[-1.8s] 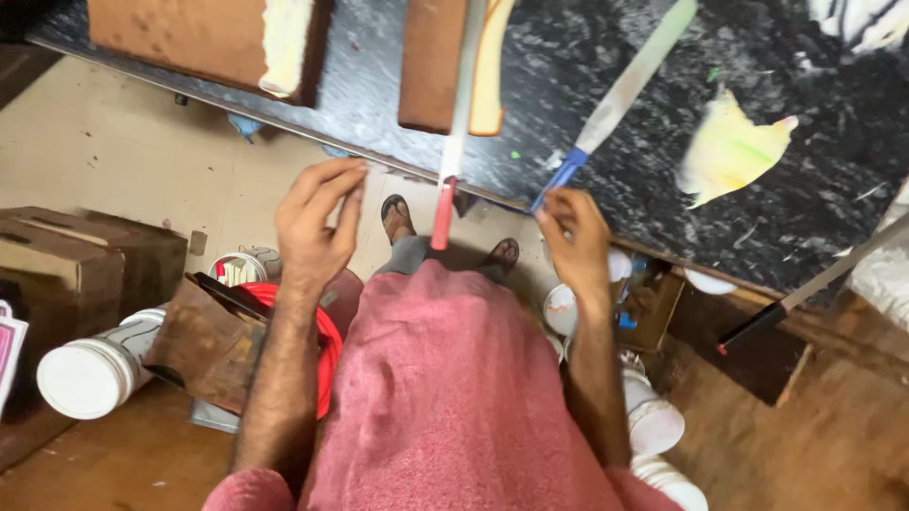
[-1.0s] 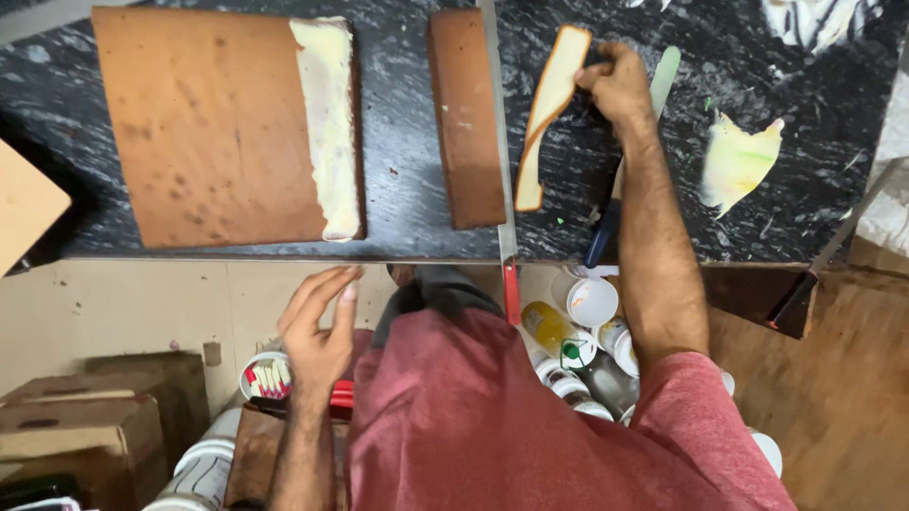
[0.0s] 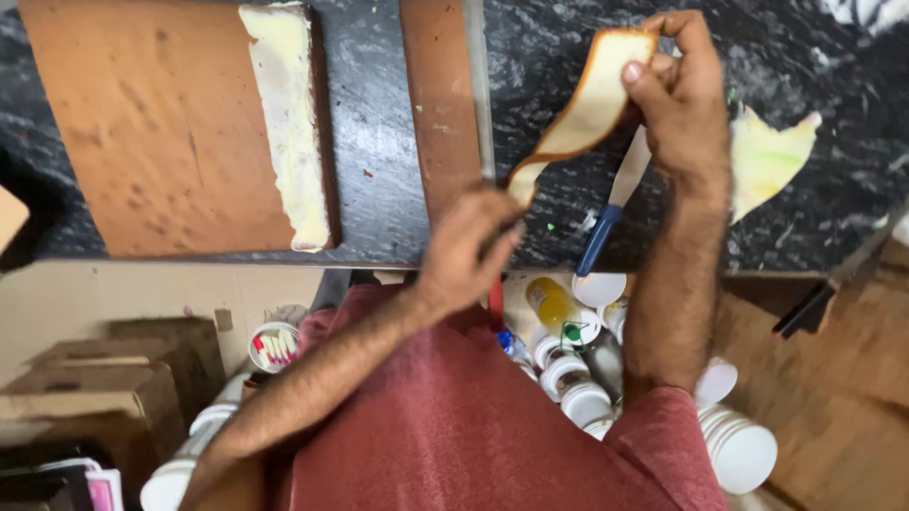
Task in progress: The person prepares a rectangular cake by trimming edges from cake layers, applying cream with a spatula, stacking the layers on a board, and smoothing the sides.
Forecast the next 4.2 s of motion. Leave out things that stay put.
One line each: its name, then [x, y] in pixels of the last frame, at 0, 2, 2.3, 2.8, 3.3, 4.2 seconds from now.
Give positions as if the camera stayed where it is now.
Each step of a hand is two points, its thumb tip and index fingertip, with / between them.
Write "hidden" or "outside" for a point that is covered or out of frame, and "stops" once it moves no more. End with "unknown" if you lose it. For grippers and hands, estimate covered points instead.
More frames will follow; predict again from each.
thin pale cake strip: [585, 121] [273, 158] [292, 145] [281, 149] [287, 153] [301, 147]
left hand: [516, 233]/[518, 204] [317, 43]/[313, 40] [294, 27]/[282, 20] [301, 114]/[286, 60] [306, 113]/[285, 51] [330, 223]/[290, 104]
right hand: [626, 63]/[643, 38] [330, 263]/[299, 245] [343, 193]/[314, 165] [310, 100]/[281, 55] [325, 102]/[283, 49] [329, 172]/[305, 108]

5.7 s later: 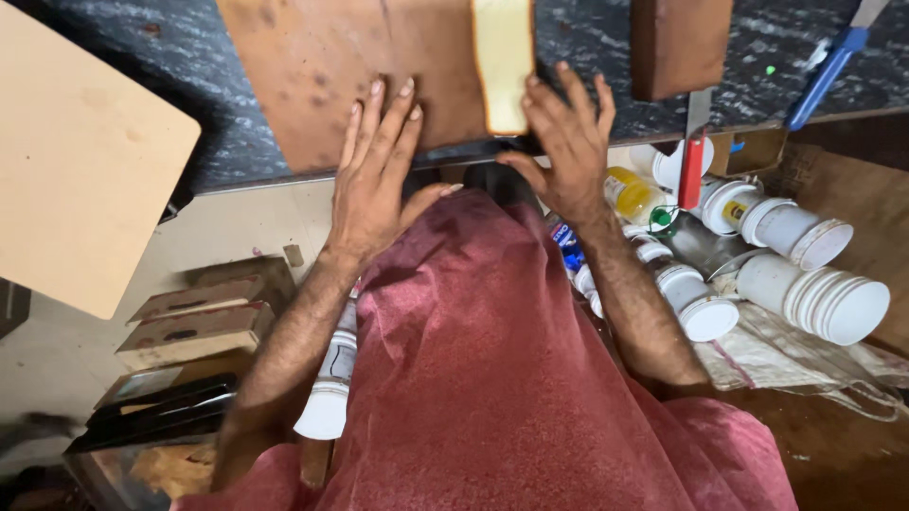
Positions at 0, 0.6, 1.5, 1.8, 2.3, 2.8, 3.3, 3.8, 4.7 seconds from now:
square cake board, gold with tan back: [68, 149] [68, 149] [68, 149] [68, 149] [68, 149] [68, 149] outside outside outside
left hand: [449, 192]/[417, 109] [511, 191]/[485, 77] [307, 134]/[231, 102] [335, 60]/outside [196, 68]/[135, 10] [118, 106]/[26, 52] outside outside [202, 29]/outside
right hand: [497, 159]/[514, 109] [541, 78]/[567, 24] outside outside [225, 140]/[182, 46] [201, 99]/outside [193, 98]/outside [239, 145]/[235, 46] outside

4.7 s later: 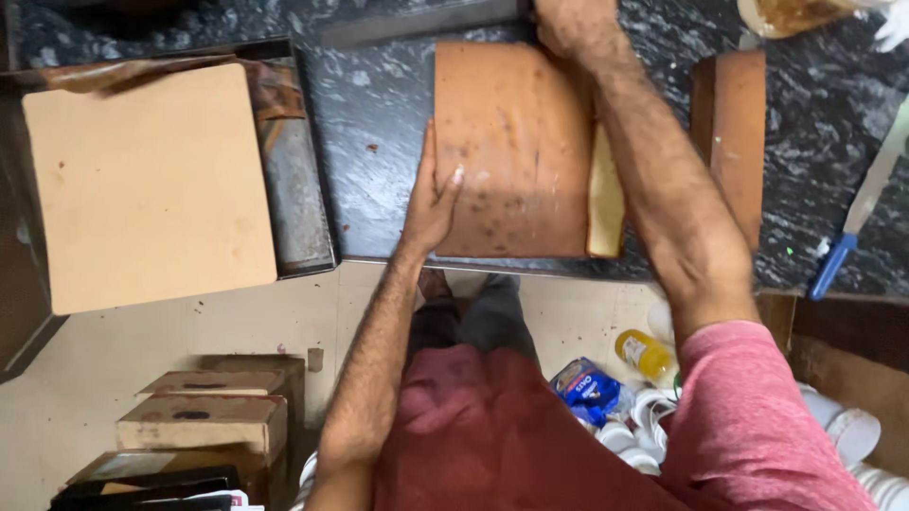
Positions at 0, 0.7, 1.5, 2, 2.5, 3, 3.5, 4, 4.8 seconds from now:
long knife with dark handle: [462, 17] [608, 102] [498, 208] [482, 201] [462, 214] [476, 181] [465, 201] [459, 209] [485, 247]
left hand: [459, 174]/[430, 126] [302, 213]/[279, 185] [460, 156]/[439, 115] [458, 158]/[437, 118] [441, 133]/[438, 92] [433, 132]/[435, 89] [434, 130]/[430, 85] [436, 134]/[428, 92] [417, 218]/[426, 170]
right hand: [543, 37]/[546, 11] [639, 191]/[651, 156] [500, 316]/[510, 284] [485, 293]/[495, 261] [467, 311]/[475, 278] [476, 280]/[489, 249] [468, 285]/[479, 253] [464, 295]/[475, 261] [502, 343]/[508, 309]

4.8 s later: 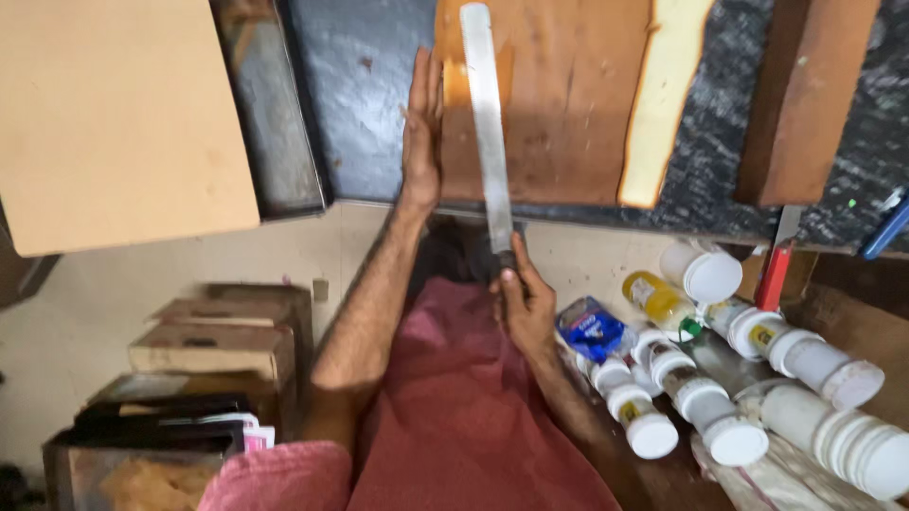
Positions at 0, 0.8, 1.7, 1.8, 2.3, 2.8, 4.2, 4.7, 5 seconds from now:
long knife with dark handle: [493, 159] [477, 169] [624, 126] [713, 135] [698, 85] [721, 88] stops
blue-handled spatula: [893, 227] [893, 227] [893, 227] [893, 227] [893, 227] [893, 227] [888, 188] [644, 90] [779, 117]
broad brown cake crust scrap: hidden hidden outside [416, 1] outside [500, 78] hidden hidden hidden
left hand: [409, 112]/[421, 53] [418, 117]/[428, 62] [412, 55]/[387, 10] [412, 40]/outside outside [491, 57]/[472, 55] outside [568, 236]/[581, 126] [595, 215]/[606, 93]
right hand: [507, 266]/[516, 229] [485, 269]/[498, 231] [581, 258]/[601, 221] [639, 260]/[660, 229] [687, 171]/[724, 144] [570, 36]/outside [820, 260]/[856, 217] [608, 177]/[623, 132] [702, 219]/[732, 179]

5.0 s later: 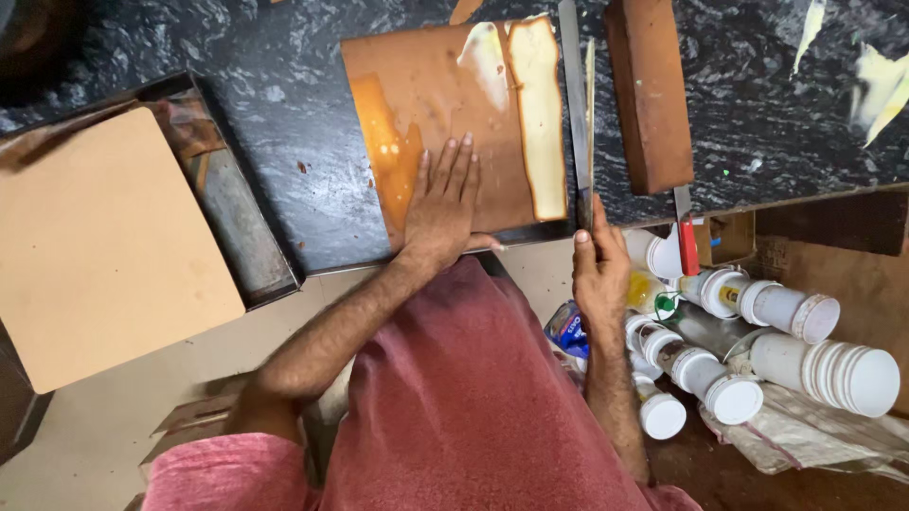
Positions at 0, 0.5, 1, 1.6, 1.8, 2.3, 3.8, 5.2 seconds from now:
square cake board, gold with tan back: [105, 248] [105, 248] [105, 248] [105, 248] [105, 248] [105, 248] [87, 239] [554, 73]
blue-handled spatula: [591, 156] [516, 156] [611, 141] [641, 157] [643, 150] [659, 144] hidden [705, 147]
left hand: [496, 254]/[472, 158] [500, 248]/[468, 165] [528, 212]/[481, 114] [538, 148]/[493, 34] [529, 131]/[481, 15] [537, 167]/[494, 57] [117, 350]/[96, 310] [682, 25]/outside
right hand: [579, 239]/[594, 200] [525, 207]/[528, 172] [599, 230]/[609, 193] [621, 234]/[633, 203] [625, 230]/[638, 198] [636, 227]/[648, 198] [767, 201]/[779, 176] [668, 184]/[678, 145]

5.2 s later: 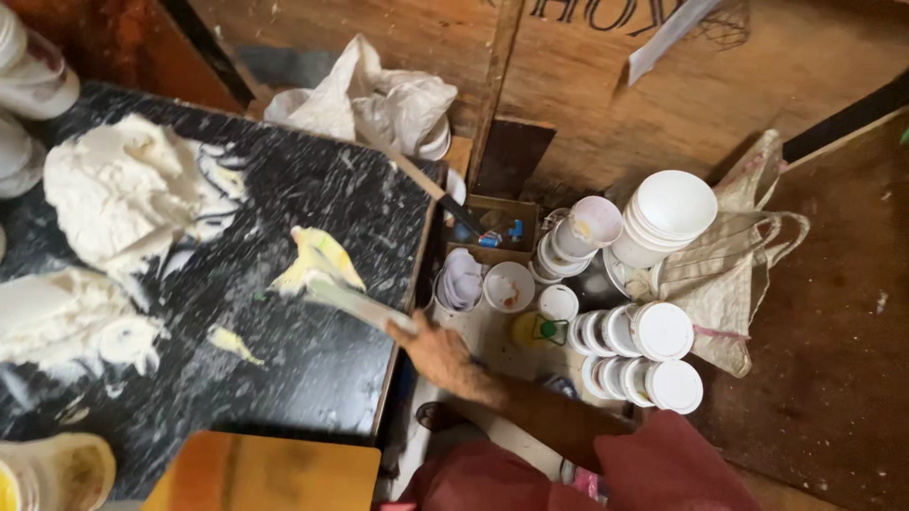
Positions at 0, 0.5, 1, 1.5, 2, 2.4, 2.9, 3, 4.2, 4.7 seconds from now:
square cake board, gold with tan back: [270, 476] [264, 471] [272, 483] [272, 477] [243, 418] [213, 460] [191, 456] [187, 458] [195, 457] outside
blue-handled spatula: [391, 319] [362, 373] [368, 366] [323, 385] [419, 164] [352, 229] [269, 389] [287, 359] [336, 334] [281, 322]
left hand: [259, 385]/[231, 358] [272, 359]/[242, 332] [256, 380]/[217, 355] [246, 392]/[201, 378] [248, 473]/[195, 478] [247, 476]/[191, 490] [242, 454]/[185, 471] [240, 456]/[186, 472] outside/[164, 491] outside
right hand: [414, 352]/[383, 329] [393, 404]/[358, 378] [390, 388]/[366, 366] [363, 406]/[339, 384] [459, 205]/[449, 188] [397, 239]/[379, 219] [340, 373]/[309, 363] [348, 358]/[322, 345] [408, 333]/[388, 318] [303, 390]/[297, 378]

